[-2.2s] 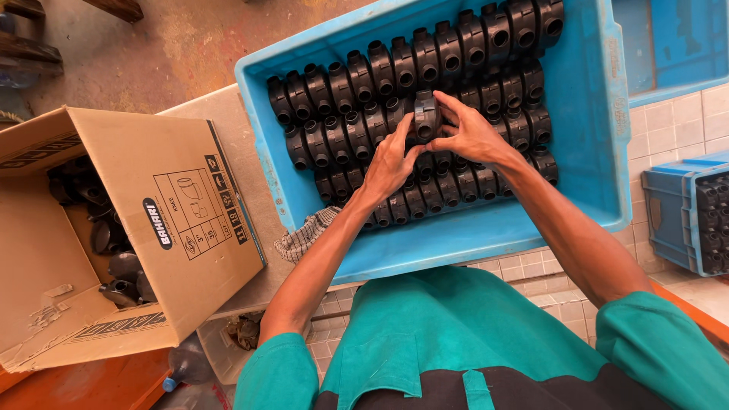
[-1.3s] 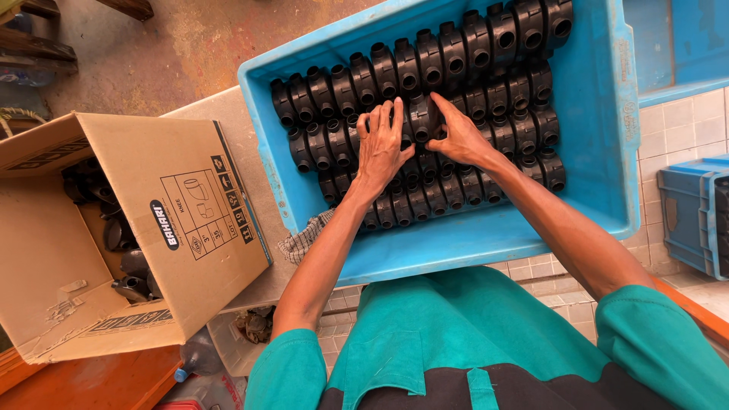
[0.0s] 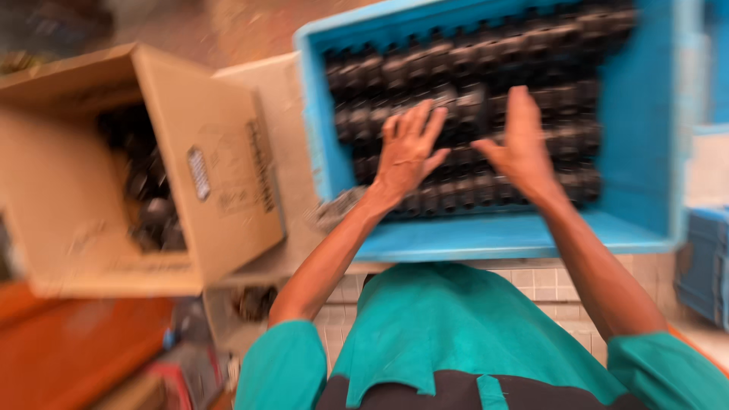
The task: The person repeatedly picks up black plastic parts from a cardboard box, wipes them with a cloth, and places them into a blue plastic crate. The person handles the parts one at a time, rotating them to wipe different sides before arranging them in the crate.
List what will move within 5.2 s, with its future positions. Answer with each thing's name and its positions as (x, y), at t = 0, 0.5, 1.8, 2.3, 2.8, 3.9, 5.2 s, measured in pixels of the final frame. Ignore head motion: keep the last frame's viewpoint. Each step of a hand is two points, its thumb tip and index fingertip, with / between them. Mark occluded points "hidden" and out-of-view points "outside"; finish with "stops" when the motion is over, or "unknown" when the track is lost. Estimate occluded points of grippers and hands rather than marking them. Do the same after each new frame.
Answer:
black plastic part: hidden hidden (128, 145) (201, 223) (252, 239) (248, 241) (234, 245)
checkered cloth: (341, 207) (341, 207) hidden hidden (331, 207) (267, 235) (313, 244)
left hand: (443, 152)/(442, 112) (246, 222)/(227, 208) (152, 175)/(93, 130) (227, 253)/(176, 198) (271, 268)/(232, 218) (266, 253)/(234, 237) (263, 261)/(199, 226)
right hand: (477, 145)/(513, 91) (286, 196)/(284, 183) (129, 142)/(144, 125) (192, 223)/(207, 202) (332, 222)/(333, 210) (257, 262)/(248, 242) (290, 222)/(290, 205)

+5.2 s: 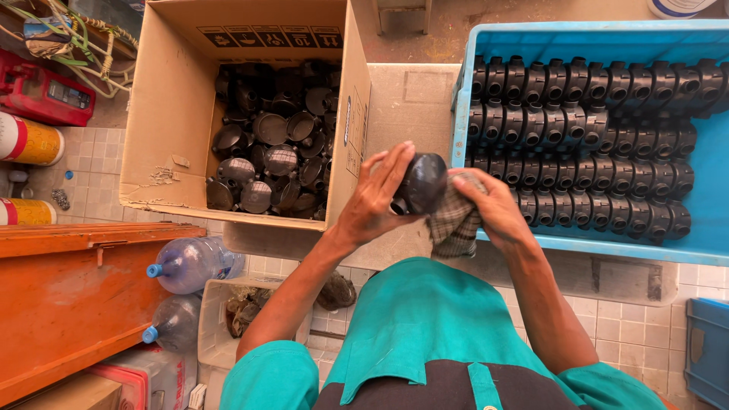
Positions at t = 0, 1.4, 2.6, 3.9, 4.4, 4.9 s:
black plastic part: (420, 183) (435, 178) (439, 170) (436, 155) (441, 149) (446, 142)
checkered cloth: (454, 216) (460, 170) (504, 165) (478, 160) (459, 191) (460, 207)
left hand: (427, 213)/(411, 150) (449, 197)/(441, 141) (443, 191)/(445, 137) (441, 176)/(460, 143) (442, 168)/(460, 139) (448, 185)/(450, 118)
right hand: (454, 182)/(448, 170) (453, 177)/(451, 155) (447, 199)/(437, 182) (453, 198)/(452, 170) (465, 173)/(486, 148) (461, 177)/(479, 146)

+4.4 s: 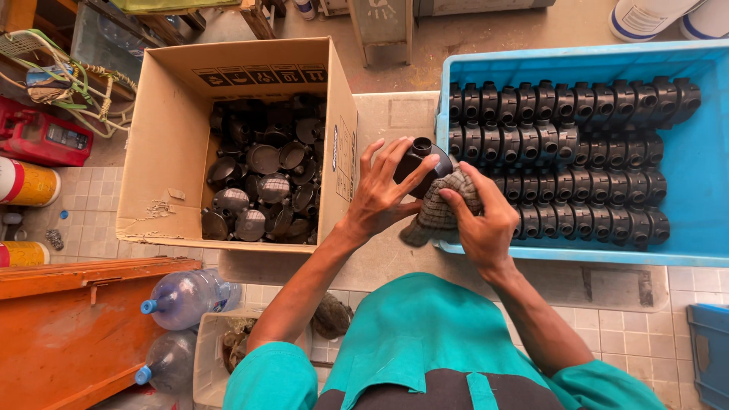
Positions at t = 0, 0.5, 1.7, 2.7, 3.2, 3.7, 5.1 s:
black plastic part: (421, 169) (426, 162) (432, 178) (429, 161) (429, 167) (436, 175) (429, 170)
checkered cloth: (441, 206) (444, 221) (460, 209) (453, 196) (443, 209) (461, 204) (444, 214)
left hand: (425, 186)/(437, 158) (432, 202)/(427, 139) (428, 210)/(438, 148) (441, 184)/(414, 133) (437, 190)/(423, 146) (438, 203)/(444, 149) (434, 192)/(440, 155)
right hand: (445, 189)/(462, 165) (442, 193)/(457, 164) (456, 186)/(474, 149) (446, 195)/(453, 182) (445, 205)/(446, 194) (448, 202)/(463, 168) (443, 204)/(444, 192)

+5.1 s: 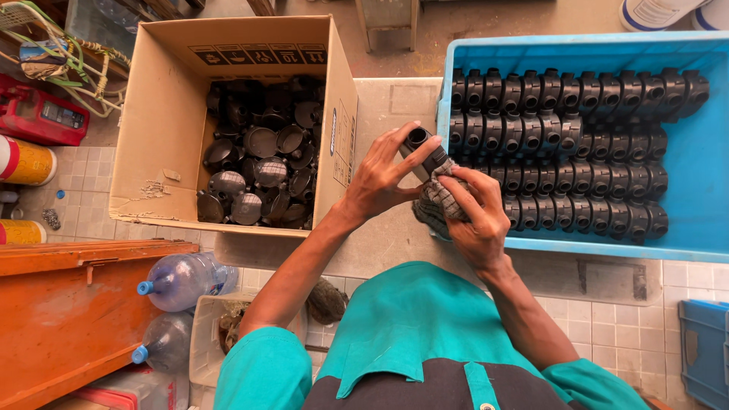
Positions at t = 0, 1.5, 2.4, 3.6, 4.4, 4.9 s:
black plastic part: (427, 156) (460, 182) (603, 144) (604, 130) stops
black plastic part: (270, 172) (270, 172) (270, 172) (270, 172) (270, 172) (300, 177)
checkered cloth: (441, 202) hidden (460, 192) stops
left hand: (431, 179)/(439, 140) (462, 214)/(464, 168) (568, 170)/(584, 127) (579, 162)/(592, 124) (273, 185)/(261, 146) (299, 203)/(293, 164)
right hand: (440, 191)/(441, 179) (451, 215)/(476, 177) (595, 166)/(612, 147) (608, 168)/(647, 124) (293, 164)/(287, 119) (297, 191)/(308, 159)

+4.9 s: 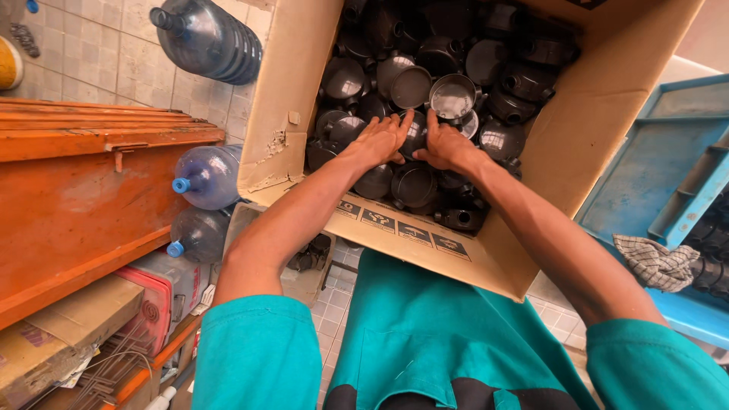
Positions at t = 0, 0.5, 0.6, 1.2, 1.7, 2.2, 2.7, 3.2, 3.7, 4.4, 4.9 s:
black plastic part: (413, 132) (524, 122) (589, 176) (658, 274) (654, 280) (684, 307) outside (723, 321) outside outside outside
checkered cloth: (657, 263) (657, 263) (657, 263) (657, 263) (698, 289) outside outside outside outside (728, 320) outside
left hand: (402, 165)/(410, 111) (499, 168)/(518, 82) (579, 245)/(623, 152) (632, 292)/(692, 263) (629, 294)/(698, 280) (677, 321)/outside outside (726, 342)/outside (728, 319)/outside (711, 331)/outside (716, 314)/outside
right hand: (411, 156)/(432, 111) (509, 186)/(560, 70) (570, 224)/(646, 116) (662, 316)/(727, 252) (703, 288)/(714, 276) (707, 332)/outside outside outside (692, 310)/outside outside outside

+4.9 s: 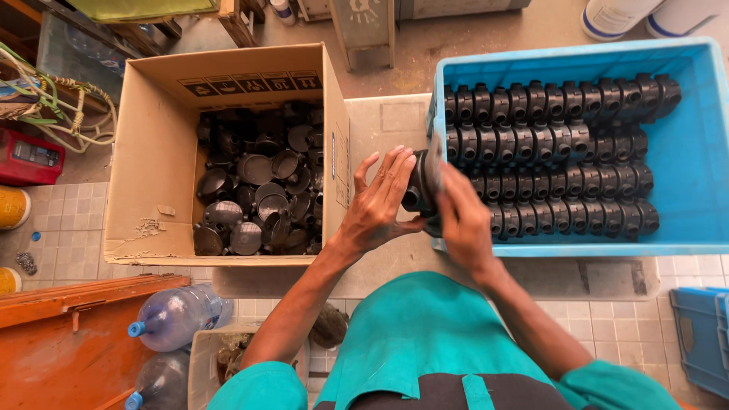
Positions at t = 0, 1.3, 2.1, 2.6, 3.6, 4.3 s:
checkered cloth: (436, 182) (442, 229) (432, 189) (446, 225) (442, 221) (463, 223)
left hand: (423, 207)/(415, 157) (416, 222)/(421, 162) (421, 205)/(421, 171) (426, 205)/(405, 149) (425, 207)/(431, 166) (417, 224)/(439, 168)
right hand: (436, 190)/(434, 168) (435, 196)/(437, 174) (430, 209)/(430, 178) (432, 206)/(450, 175) (444, 193)/(452, 181) (443, 197)/(450, 182)

